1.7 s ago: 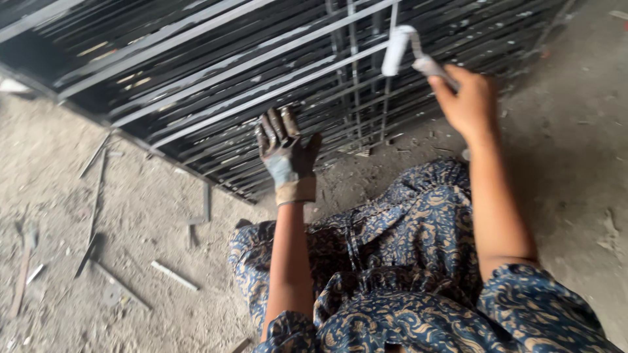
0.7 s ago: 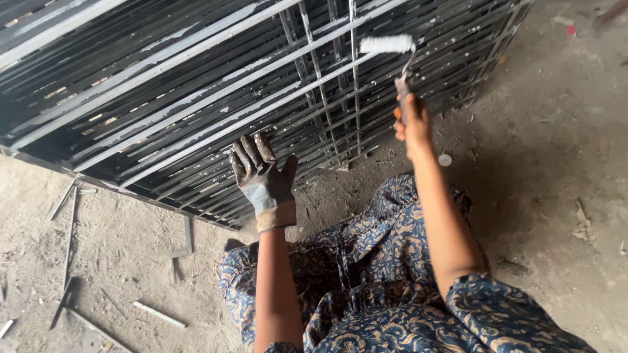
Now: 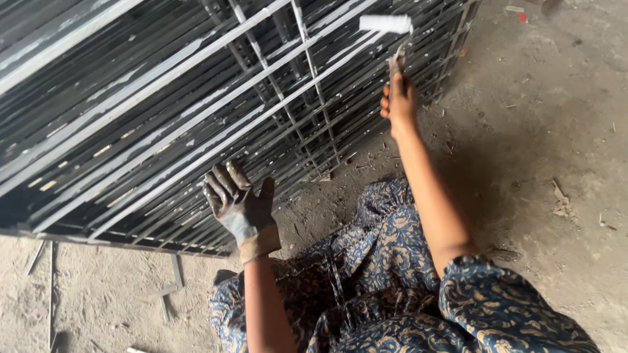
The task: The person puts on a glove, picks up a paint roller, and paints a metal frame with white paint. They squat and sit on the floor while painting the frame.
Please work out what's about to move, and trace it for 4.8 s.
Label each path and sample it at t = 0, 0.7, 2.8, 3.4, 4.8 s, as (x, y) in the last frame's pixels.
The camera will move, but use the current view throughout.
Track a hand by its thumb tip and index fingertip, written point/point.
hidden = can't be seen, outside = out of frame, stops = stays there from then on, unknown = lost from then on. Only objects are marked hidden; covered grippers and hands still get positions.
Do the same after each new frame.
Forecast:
small paint roller: (402, 41) (429, 26) hidden (369, 69) (216, 187)
left hand: (268, 176)/(225, 160) (271, 174)/(227, 157) (273, 177)/(232, 162) (272, 179)/(227, 165) (245, 226)/(206, 211)
right hand: (397, 73)/(388, 76) (421, 52)/(412, 56) (493, 4)/(502, 2) (370, 102)/(384, 83) (248, 205)/(243, 205)

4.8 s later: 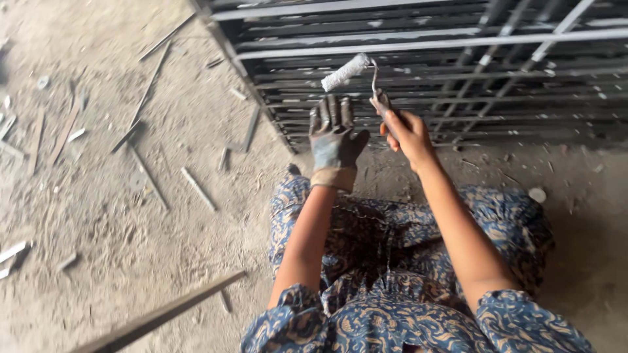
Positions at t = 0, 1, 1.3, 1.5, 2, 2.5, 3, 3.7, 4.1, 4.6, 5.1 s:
small paint roller: (369, 80) (307, 64) (305, 74) (356, 75) (370, 67) (445, 93) (441, 85) (439, 89) (506, 109) (519, 97) (521, 102)
right hand: (389, 115)/(378, 113) (324, 74)/(335, 73) (319, 82)/(337, 86) (374, 84)/(395, 89) (387, 75)/(405, 88) (470, 112)/(481, 109) (465, 102)/(470, 106) (466, 108)/(469, 114) (535, 138)/(547, 135) (517, 131)/(522, 130) (524, 133)/(527, 134)

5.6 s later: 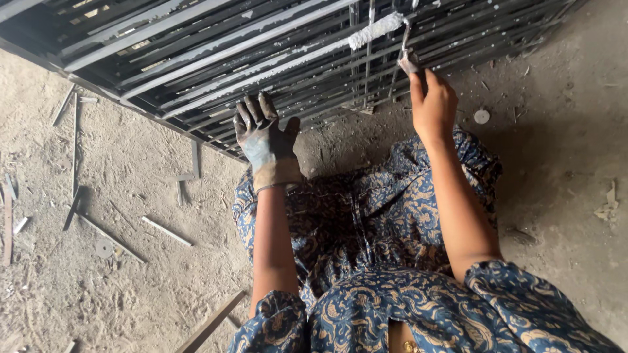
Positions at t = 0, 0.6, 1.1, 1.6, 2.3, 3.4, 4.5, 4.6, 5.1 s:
small paint roller: (401, 41) (415, 8) (416, 8) (403, 12) (400, 12) (450, 9) (445, 7) outside outside
right hand: (416, 76)/(419, 74) (444, 43)/(447, 31) (445, 38)/(455, 22) (427, 45)/(438, 32) (421, 46)/(428, 34) (470, 39)/(469, 47) (461, 37)/(468, 34) (467, 25)/(475, 22) (482, 20)/(491, 20)

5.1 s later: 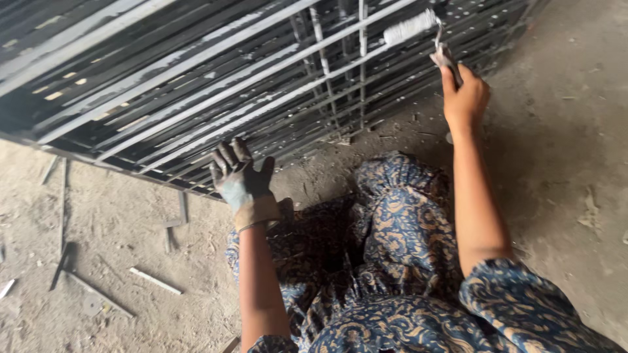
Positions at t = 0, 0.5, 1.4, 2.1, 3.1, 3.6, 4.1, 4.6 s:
small paint roller: (434, 39) (467, 20) (431, 18) (423, 7) (498, 28) (510, 38) (529, 27) (548, 18)
right hand: (444, 65)/(452, 64) (471, 47)/(477, 52) (454, 50)/(460, 43) (450, 27)/(463, 17) (493, 44)/(499, 44) (495, 63)/(514, 55) (515, 43)/(535, 36) (537, 33)/(548, 31)

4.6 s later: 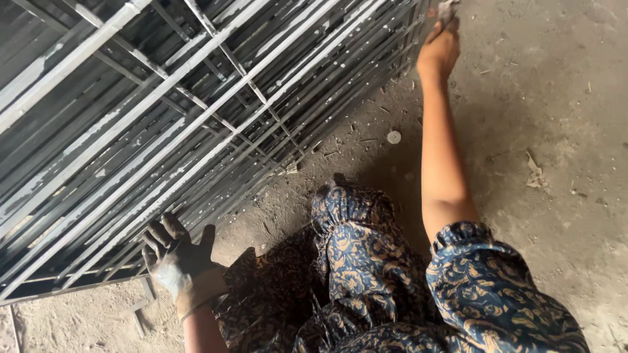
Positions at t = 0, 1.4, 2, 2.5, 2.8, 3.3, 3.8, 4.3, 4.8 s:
small paint roller: (446, 10) (431, 5) (360, 56) (310, 109) (288, 134) (254, 166) (263, 159) (306, 117) (306, 137)
left hand: (212, 222)/(161, 209) (212, 223)/(164, 213) (211, 226)/(159, 216) (205, 230)/(154, 220) (209, 232)/(155, 220) (204, 223)/(149, 225) (207, 221)/(155, 220) (206, 225)/(160, 216) (208, 225)/(160, 214)
right hand: (440, 26)/(450, 22) (436, 27)/outside (369, 92)/(376, 67) (324, 143)/(327, 118) (305, 167)/(306, 142) (277, 198)/(273, 174) (293, 199)/(293, 183) (308, 155)/(318, 131) (310, 181)/(317, 156)

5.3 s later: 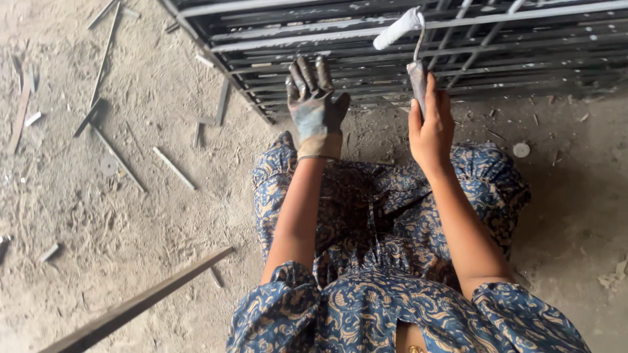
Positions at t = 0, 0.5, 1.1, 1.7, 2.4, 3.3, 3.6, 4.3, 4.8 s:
small paint roller: (415, 49) (351, 66) (321, 64) (280, 74) (252, 82) (300, 81) (284, 73) (337, 77) (378, 70)
left hand: (348, 94)/(318, 54) (358, 127)/(332, 95) (354, 125)/(331, 96) (339, 118)/(328, 106) (349, 119)/(336, 108) (361, 124)/(337, 99) stops
right hand: (415, 103)/(431, 74) (368, 117)/(373, 87) (349, 111)/(348, 81) (312, 105)/(302, 77) (281, 107)/(279, 87) (324, 89)/(323, 83) (305, 81)/(310, 68) (363, 89)/(364, 77) (409, 86)/(413, 68)

